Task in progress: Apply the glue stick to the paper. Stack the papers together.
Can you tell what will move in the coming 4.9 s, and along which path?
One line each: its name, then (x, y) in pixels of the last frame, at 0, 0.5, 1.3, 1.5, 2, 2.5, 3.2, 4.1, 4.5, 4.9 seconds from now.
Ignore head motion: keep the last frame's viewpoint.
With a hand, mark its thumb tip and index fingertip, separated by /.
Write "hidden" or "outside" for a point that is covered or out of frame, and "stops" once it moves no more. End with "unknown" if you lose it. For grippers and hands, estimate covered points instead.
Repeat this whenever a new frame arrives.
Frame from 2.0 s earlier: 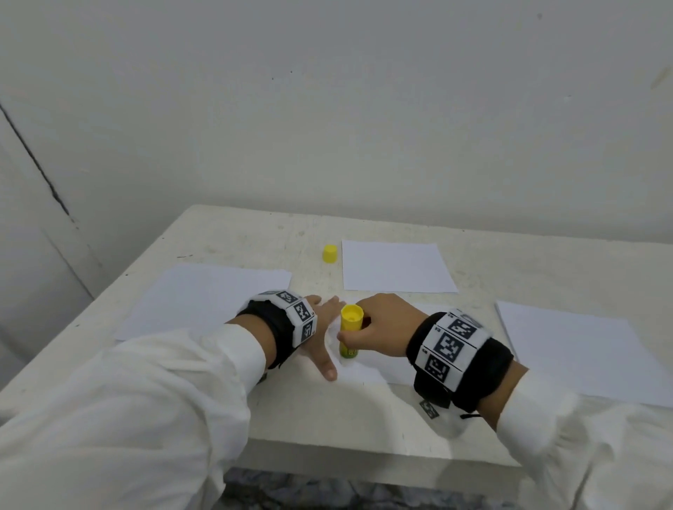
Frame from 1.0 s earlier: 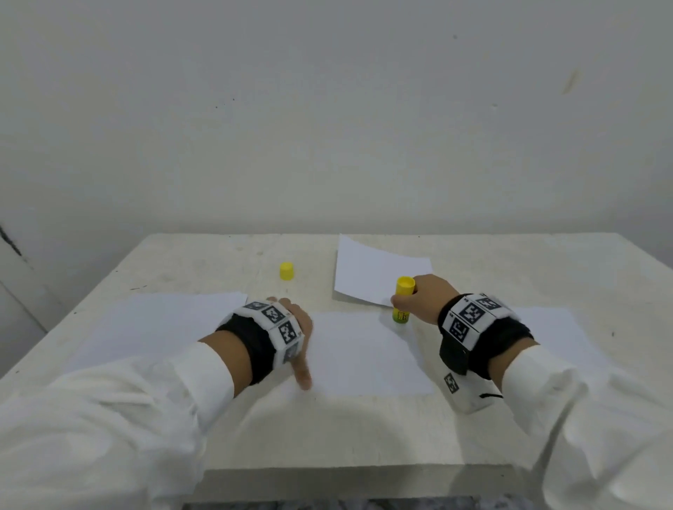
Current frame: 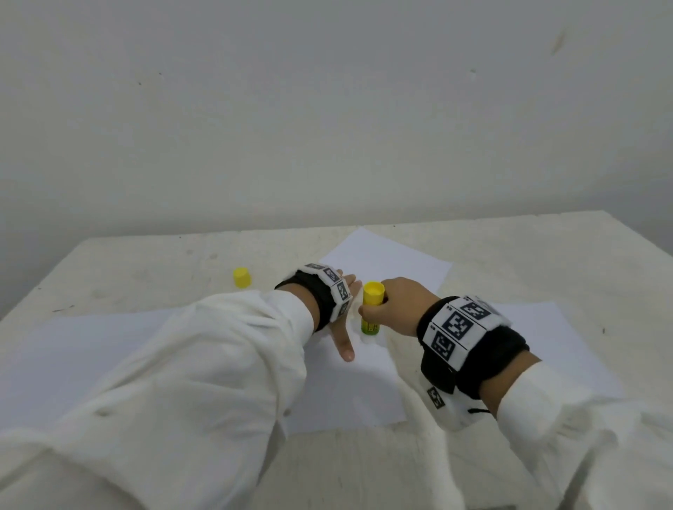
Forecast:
yellow glue stick: (372, 308) (371, 307) (385, 347) (392, 368) (426, 266) stops
white paper sheet: (79, 363) (79, 363) (79, 363) (79, 363) (79, 363) (79, 363) (79, 363) (95, 364) (104, 367) (103, 369)
white paper sheet: (387, 263) (307, 276) stops
left hand: (334, 335)/(358, 278) (350, 361)/(347, 289) (344, 381)/(357, 309) (344, 381)/(356, 310) (343, 378)/(335, 301) (345, 376)/(321, 293) (286, 358)/(254, 286) (58, 411)/(39, 362) stops
right hand: (362, 307)/(382, 312) (357, 303)/(382, 311) (376, 347)/(399, 352) (382, 372)/(399, 373) (416, 279)/(414, 275) (418, 287)/(431, 274) (300, 312)/(317, 306) (127, 359)/(161, 348) (167, 336)/(180, 329) (154, 360)/(176, 291)

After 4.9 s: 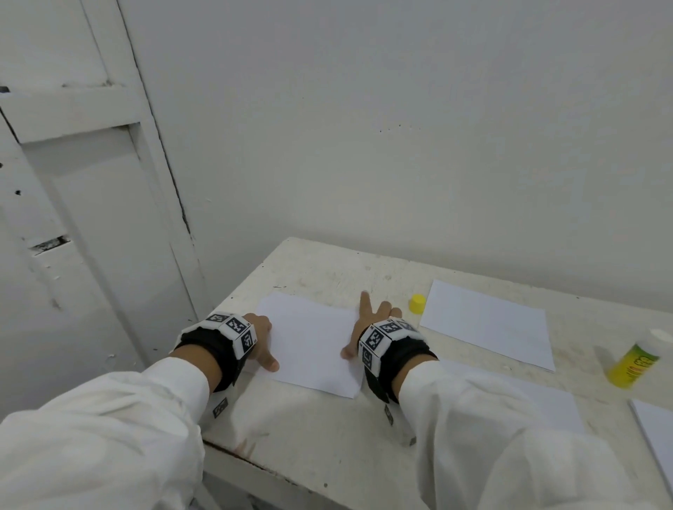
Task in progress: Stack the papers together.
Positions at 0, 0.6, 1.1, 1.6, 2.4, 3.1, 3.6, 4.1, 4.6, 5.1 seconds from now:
white paper sheet: (310, 344) (309, 342) (308, 343) (301, 345) (294, 343) (303, 337) (304, 334) (307, 319) (348, 330) (496, 404)
left hand: (277, 366)/(265, 323) (276, 366)/(264, 323) (277, 364)/(263, 322) (279, 358)/(245, 285) (270, 299)/(267, 295) (273, 310)/(262, 302) (279, 328)/(262, 310) (270, 329)/(256, 321) (304, 337)/(285, 319) (414, 407)/(420, 386)
right hand: (346, 351)/(368, 299) (344, 336)/(356, 323) (353, 324)/(354, 328) (331, 364)/(338, 350) (328, 358)/(332, 350) (333, 360)/(343, 357) (334, 349)/(345, 342) (343, 347)/(349, 346) (388, 343)/(393, 339) (556, 453)/(593, 438)

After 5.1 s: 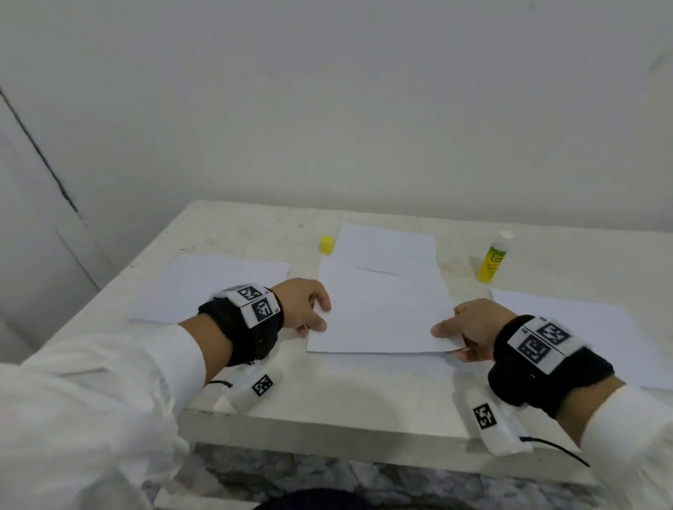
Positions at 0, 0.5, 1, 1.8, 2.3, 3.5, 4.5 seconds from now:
white paper sheet: (384, 308) (392, 319) (391, 321) (396, 322) (394, 324) (380, 327) (408, 330)
left hand: (322, 329)/(325, 310) (334, 338)/(337, 326) (335, 338)/(338, 327) (336, 341)/(340, 325) (333, 341)/(338, 326) (334, 348)/(342, 302) (421, 368)/(413, 291)
right hand: (434, 338)/(456, 318) (444, 351)/(450, 343) (448, 352)/(453, 345) (451, 352)/(457, 345) (454, 354)/(463, 345) (412, 352)/(424, 320) (428, 367)/(432, 291)

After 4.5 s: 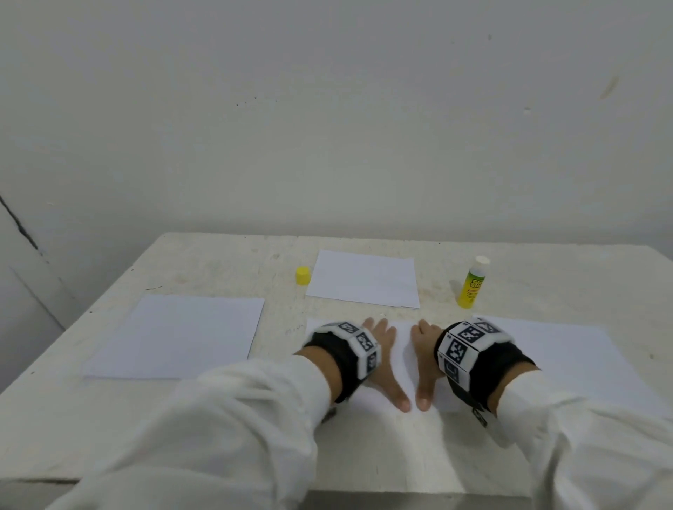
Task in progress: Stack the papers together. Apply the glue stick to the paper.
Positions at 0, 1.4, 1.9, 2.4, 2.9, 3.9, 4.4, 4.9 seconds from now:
white paper sheet: (389, 365) (373, 297) (364, 279) stops
white paper sheet: (573, 360) (573, 360) (573, 360) (573, 360) (573, 360) (578, 369) (563, 371) (426, 366)
left hand: (405, 409)/(393, 322) (316, 297)/(326, 283) (326, 294)/(312, 291) (327, 296)/(312, 278) (445, 330)/(432, 306) (522, 353)/(523, 305) (477, 359)/(463, 320) (347, 363)/(350, 325)
right hand: (413, 405)/(413, 319) (423, 312)/(420, 299) (379, 319)/(396, 303) (383, 320)/(400, 302) (506, 360)/(516, 345) (545, 389)/(565, 351) (568, 375)/(594, 335) (465, 298)/(487, 297)

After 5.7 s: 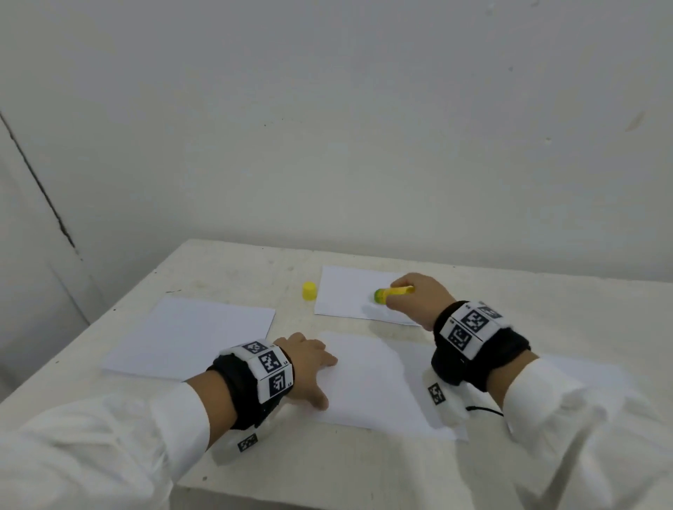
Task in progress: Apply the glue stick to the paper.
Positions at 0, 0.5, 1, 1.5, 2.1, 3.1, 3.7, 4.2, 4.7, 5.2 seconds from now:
yellow glue stick: (393, 294) (336, 316) (440, 327) (333, 330) (365, 382) (439, 327) (455, 367) (490, 328) (470, 314) (467, 315)
left hand: (329, 403)/(336, 355) (318, 411)/(328, 354) (315, 423)/(325, 354) (313, 414)/(326, 335) (312, 418)/(324, 333) (393, 399)/(393, 335) (408, 408)/(401, 347) (410, 406)/(404, 345) (407, 405)/(404, 370) (394, 384)/(409, 356)
right hand: (385, 299)/(393, 294) (327, 311)/(346, 315) (436, 326)/(452, 334) (323, 330)/(342, 335) (356, 385)/(374, 386) (432, 326)/(450, 330) (443, 367)/(466, 370) (483, 335)/(486, 319) (461, 325)/(472, 311) (463, 349)/(475, 350)

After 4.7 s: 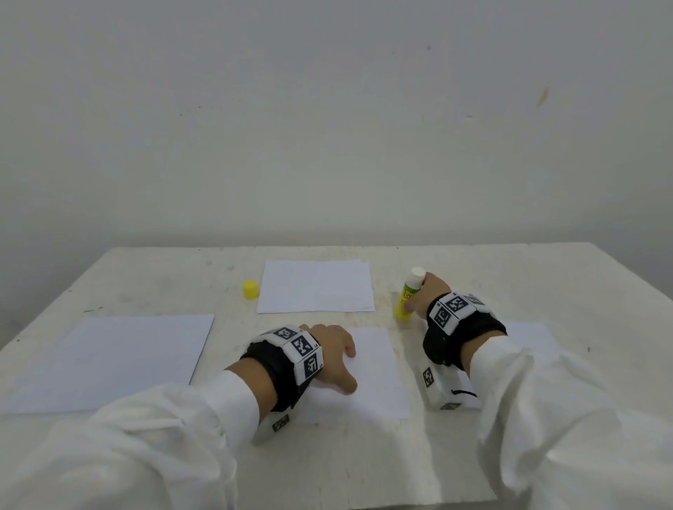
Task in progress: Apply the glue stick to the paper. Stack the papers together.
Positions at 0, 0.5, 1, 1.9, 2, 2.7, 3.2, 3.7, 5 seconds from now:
white paper sheet: (110, 361) (110, 361) (149, 359) (116, 359) (110, 361) (299, 338) (331, 362) (330, 364) (329, 369)
left hand: (355, 393)/(351, 357) (340, 374)/(355, 343) (102, 381)/(107, 337) (85, 392)/(66, 344) (79, 386)/(55, 355) (241, 369)/(252, 343) (265, 389)/(270, 373) (263, 394)/(271, 377) (258, 395)/(268, 377)
right hand: (404, 306)/(413, 290) (405, 330)/(416, 328) (197, 358)/(238, 346) (144, 368)/(139, 357) (138, 368)/(133, 360) (352, 362)/(349, 350) (383, 389)/(390, 380) (384, 394)/(388, 381) (393, 394)/(404, 380)

